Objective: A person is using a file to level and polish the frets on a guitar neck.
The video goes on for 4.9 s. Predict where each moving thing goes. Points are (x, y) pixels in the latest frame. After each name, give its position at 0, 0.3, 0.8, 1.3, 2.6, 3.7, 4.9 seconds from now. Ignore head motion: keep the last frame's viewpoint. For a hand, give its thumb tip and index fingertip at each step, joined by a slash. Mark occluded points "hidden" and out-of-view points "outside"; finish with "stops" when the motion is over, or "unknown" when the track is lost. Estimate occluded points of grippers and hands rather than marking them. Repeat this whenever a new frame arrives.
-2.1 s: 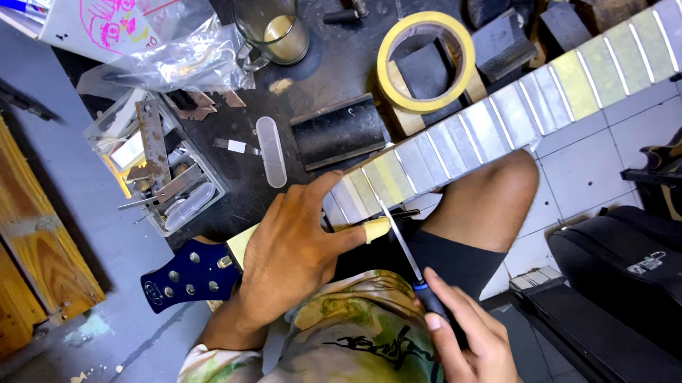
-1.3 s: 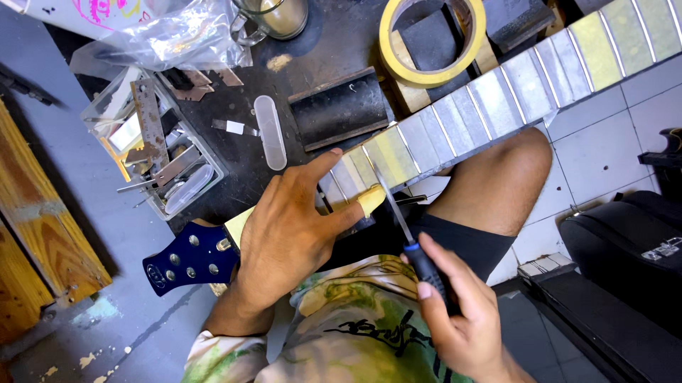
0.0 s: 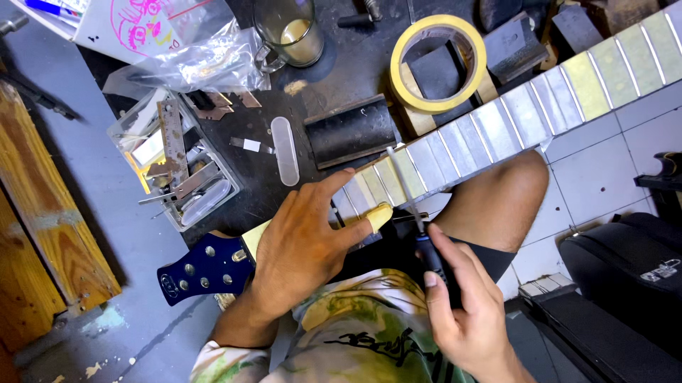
metal file with black and blue handle: (421, 233) (426, 277) (430, 242) (414, 249) (410, 219) (427, 265) (459, 277)
left hand: (353, 226)/(369, 213) (345, 222)/(375, 211) (351, 220)/(359, 220) (354, 222)/(375, 208) (352, 222)/(364, 215) (361, 224)/(374, 203) (366, 219)/(360, 191)
right hand: (429, 276)/(430, 232) (438, 313)/(438, 270) (442, 282)/(442, 237) (429, 283)/(428, 236) (425, 269)/(424, 219) (438, 307)/(434, 277) (450, 312)/(470, 276)

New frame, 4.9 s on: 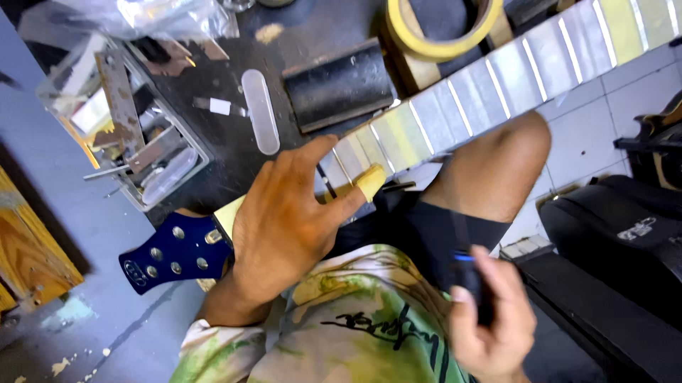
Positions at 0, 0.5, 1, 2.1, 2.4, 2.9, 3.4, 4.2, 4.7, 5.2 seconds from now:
metal file with black and blue handle: (461, 251) (534, 301) (518, 306) (427, 245) (400, 185) (404, 190) (416, 202) (419, 226) (430, 223) (429, 254)
left hand: (360, 192)/(352, 159) (359, 190)/(344, 167) (335, 182)/(363, 188) (362, 197)/(363, 169) (356, 197)/(368, 178) (348, 198)/(366, 181) (352, 191)/(369, 176) (334, 196)/(373, 163) (356, 200)/(338, 156) (353, 192)/(375, 160)
right hand: (452, 288)/(474, 250) (505, 331)/(552, 315) (495, 341)/(544, 320) (440, 282)/(443, 246) (424, 247)/(415, 203) (426, 250)/(419, 204) (434, 249)/(434, 200) (435, 263)/(430, 224) (444, 263)/(452, 222) (441, 286)/(441, 250)

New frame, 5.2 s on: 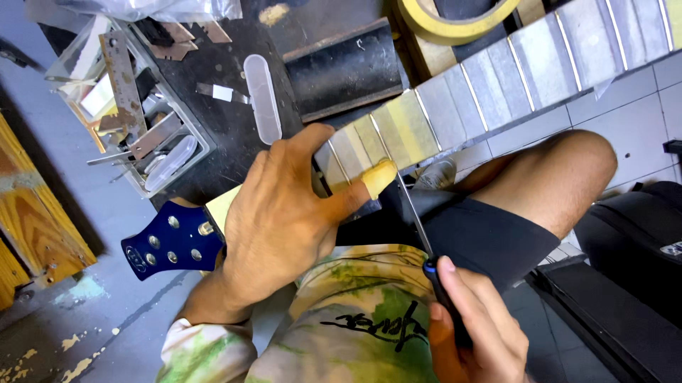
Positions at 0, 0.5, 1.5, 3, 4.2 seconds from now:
metal file with black and blue handle: (430, 262) (428, 245) (400, 180) (420, 226) (407, 192)
left hand: (351, 189)/(375, 155) (361, 190)/(367, 158) (336, 185)/(373, 161) (340, 189)/(380, 166) (351, 187)/(366, 171)
right hand: (442, 297)/(444, 258) (443, 282)/(440, 241) (420, 243)/(418, 184) (444, 260)/(442, 214) (428, 246)/(431, 190)

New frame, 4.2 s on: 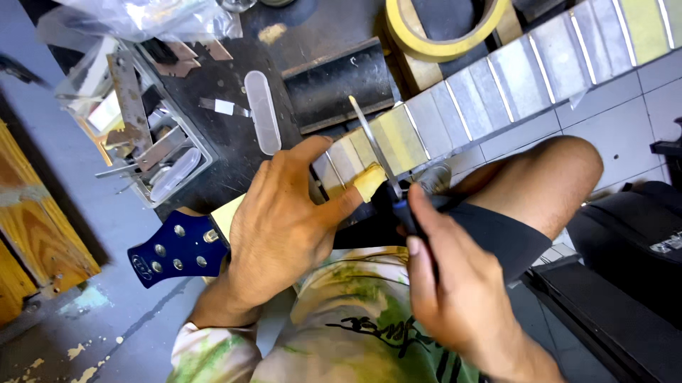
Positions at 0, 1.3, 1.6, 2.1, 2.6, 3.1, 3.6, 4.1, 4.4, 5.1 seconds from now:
metal file with black and blue handle: (397, 199) (394, 197) (395, 200) (393, 182) (423, 258) (410, 230) (410, 214) (398, 193) (409, 219) (425, 261)
right hand: (418, 248)/(419, 197) (414, 259)/(413, 203) (414, 257)/(413, 202) (405, 233)/(406, 175) (437, 296)/(436, 243) (425, 271)/(424, 216) (432, 256)/(427, 206) (416, 258)/(411, 208) (425, 275)/(417, 221) (433, 300)/(424, 244)

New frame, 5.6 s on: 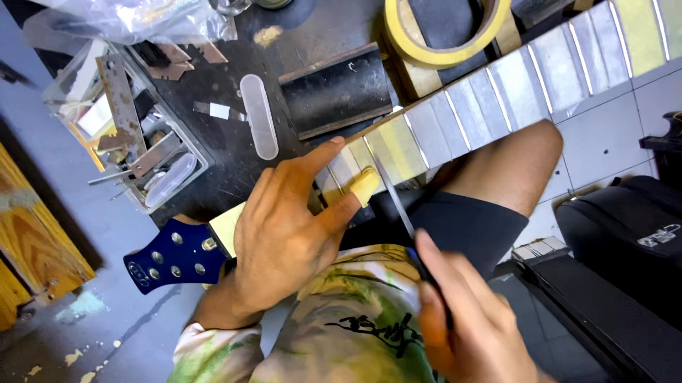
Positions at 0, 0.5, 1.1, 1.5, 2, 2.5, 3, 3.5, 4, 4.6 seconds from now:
metal file with black and blue handle: (413, 245) (465, 225) (420, 249) (401, 212) (418, 228) (398, 199) (415, 246) (416, 249) (418, 264) (417, 251)
left hand: (350, 197)/(353, 195) (357, 197)/(363, 169) (353, 202)/(348, 200) (350, 198)/(361, 197) (358, 199)/(345, 193) (354, 200)/(350, 201) (347, 205)/(358, 196) (328, 205)/(372, 182) (329, 202)/(372, 179) (340, 203)/(367, 185)
right hand: (432, 282)/(422, 231) (465, 272)/(479, 221) (440, 295)/(440, 248) (420, 273)/(416, 222) (436, 269)/(432, 220) (419, 260)/(417, 212) (431, 292)/(425, 261) (422, 295)/(426, 258) (424, 294)/(426, 254) (429, 291)/(419, 262)

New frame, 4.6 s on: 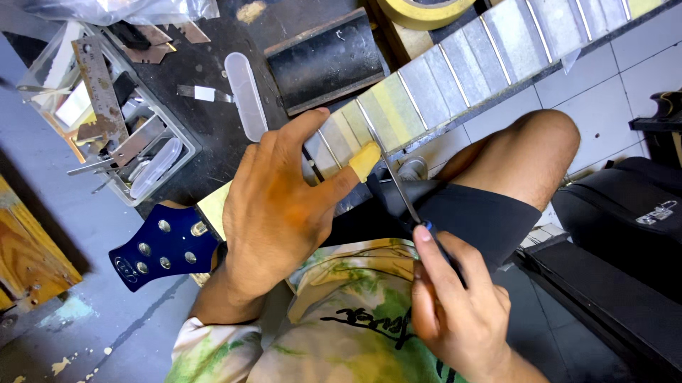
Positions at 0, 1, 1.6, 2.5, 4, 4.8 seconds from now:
metal file with black and blue handle: (419, 223) (419, 227) (391, 174) (420, 221) (403, 191) (419, 222)
left hand: (335, 177)/(362, 154) (330, 178)/(357, 150) (331, 175)/(355, 142) (330, 181)/(354, 160) (338, 175)/(359, 151) (329, 172)/(357, 158)
right hand: (434, 265)/(422, 234) (431, 269)/(414, 232) (414, 250)/(400, 184) (430, 261)/(420, 232) (419, 237)/(416, 200) (435, 263)/(436, 228)

